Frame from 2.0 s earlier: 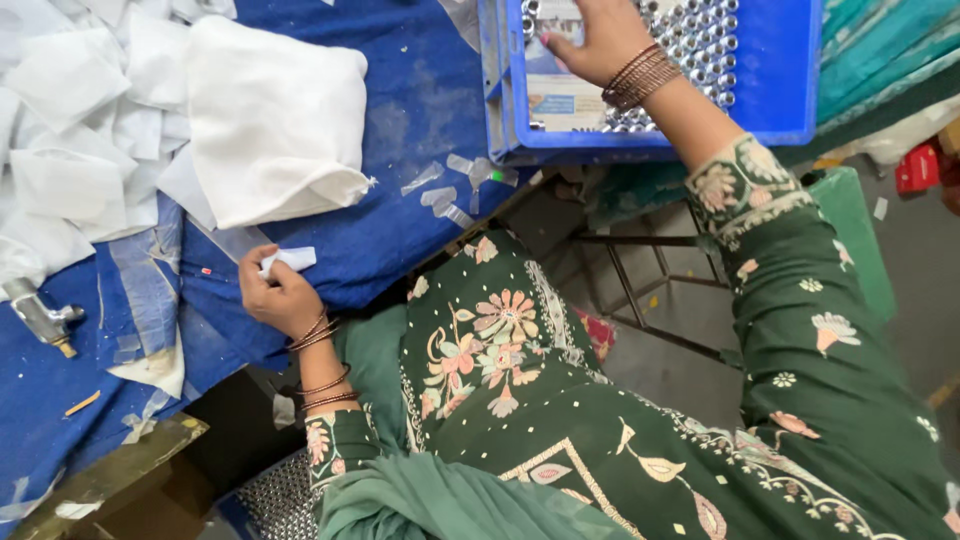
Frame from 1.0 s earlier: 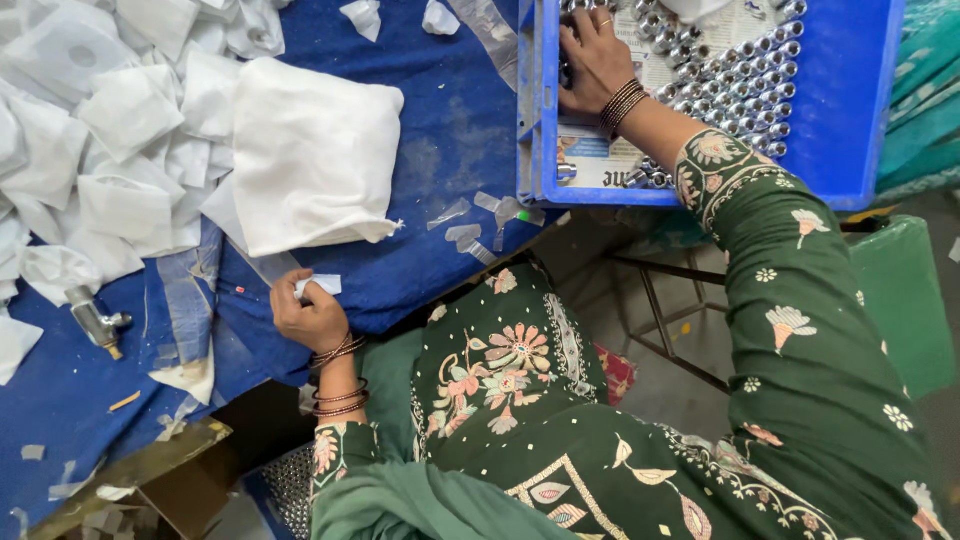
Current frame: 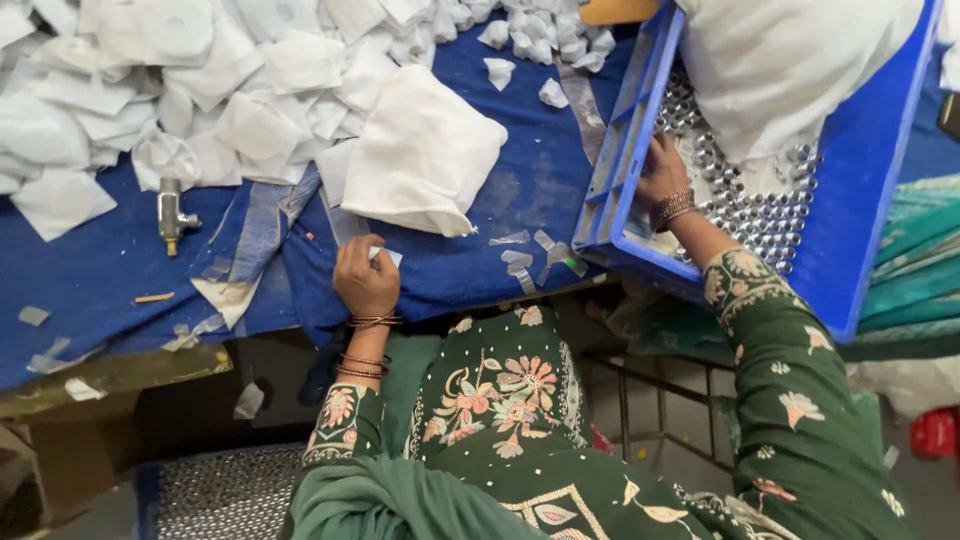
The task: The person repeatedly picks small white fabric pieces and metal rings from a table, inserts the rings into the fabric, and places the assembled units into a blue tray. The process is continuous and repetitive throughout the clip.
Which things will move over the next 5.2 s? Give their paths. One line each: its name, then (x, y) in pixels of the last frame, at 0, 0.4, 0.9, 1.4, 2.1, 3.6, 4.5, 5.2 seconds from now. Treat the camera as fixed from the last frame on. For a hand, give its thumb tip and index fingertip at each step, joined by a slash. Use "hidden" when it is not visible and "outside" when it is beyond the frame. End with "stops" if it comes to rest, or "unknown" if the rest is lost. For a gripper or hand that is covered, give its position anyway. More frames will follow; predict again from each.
small white fabric pouch: (386, 258) (392, 249) (392, 246) (384, 243) (462, 304) (470, 275) (466, 294) (484, 300)
handful of chrome metal rings: hidden (655, 158) (525, 208) (480, 225) (494, 234) stops
left hand: (375, 250)/(379, 241) (382, 240)/(385, 236) (383, 240)/(386, 233) (377, 239)/(376, 225) (469, 301)/(459, 282) (457, 299)/(450, 296) (475, 324)/(476, 315) (480, 243)/(482, 239)
right hand: (609, 158)/(626, 121) (646, 109)/(639, 123) (526, 174)/(519, 175) (471, 226)/(476, 207) (483, 290)/(483, 282) (492, 309)/(497, 291) (481, 306)/(500, 281) (504, 304)/(485, 291)

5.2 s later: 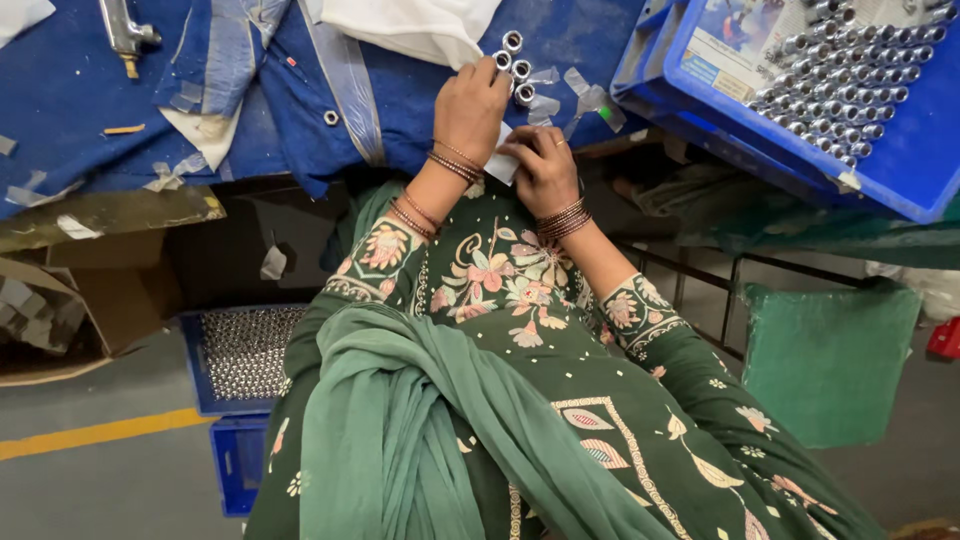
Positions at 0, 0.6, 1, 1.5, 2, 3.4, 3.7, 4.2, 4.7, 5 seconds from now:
small white fabric pouch: (502, 158) (500, 144) (497, 141) (480, 116) (520, 131) (506, 199) (512, 192) (523, 194) (538, 181) (542, 184)
single chrome metal ring: hidden (482, 118) (477, 114) (488, 125) (549, 189) hidden hidden hidden hidden hidden
left hand: (502, 86)/(505, 80) (487, 125)/(481, 103) (468, 115)/(471, 93) (489, 135)/(508, 156) (531, 186)/(524, 174) (505, 209)/(502, 182) (494, 200)/(497, 183) (518, 222)/(528, 200) (529, 218)/(541, 195) (524, 203)/(537, 189)
right hand: (525, 164)/(504, 147) (527, 163)/(503, 144) (528, 163)/(503, 145) (528, 155)/(521, 142) (550, 167)/(537, 135) (533, 197)/(515, 181) (535, 195)/(520, 179) (536, 200)/(526, 173) (560, 187)/(550, 167) (563, 190)/(554, 165)

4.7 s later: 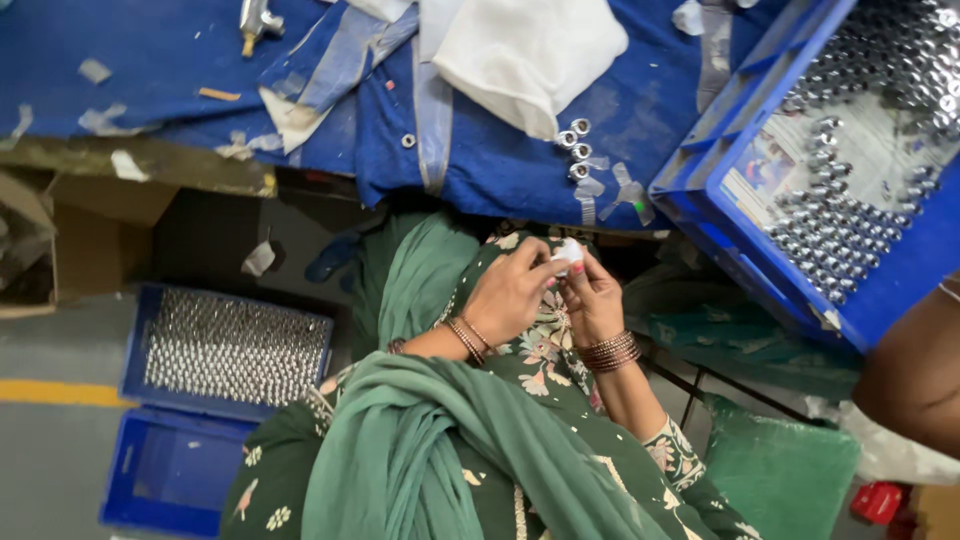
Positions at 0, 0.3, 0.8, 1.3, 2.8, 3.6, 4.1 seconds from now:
small white fabric pouch: (567, 253) (569, 257) (541, 245) hidden hidden outside outside
left hand: (548, 284)/(565, 266) (547, 269)/(562, 260) (529, 237)/(530, 233) (339, 339)/(361, 303) (223, 95)/(226, 95) (218, 103)/(219, 108) (420, 203)/(442, 189)
right hand: (575, 265)/(569, 245) (579, 268)/(575, 245) (554, 245)/(540, 230) outside (529, 120)/(517, 101) (473, 224)/(466, 210) (484, 236)/(493, 194)

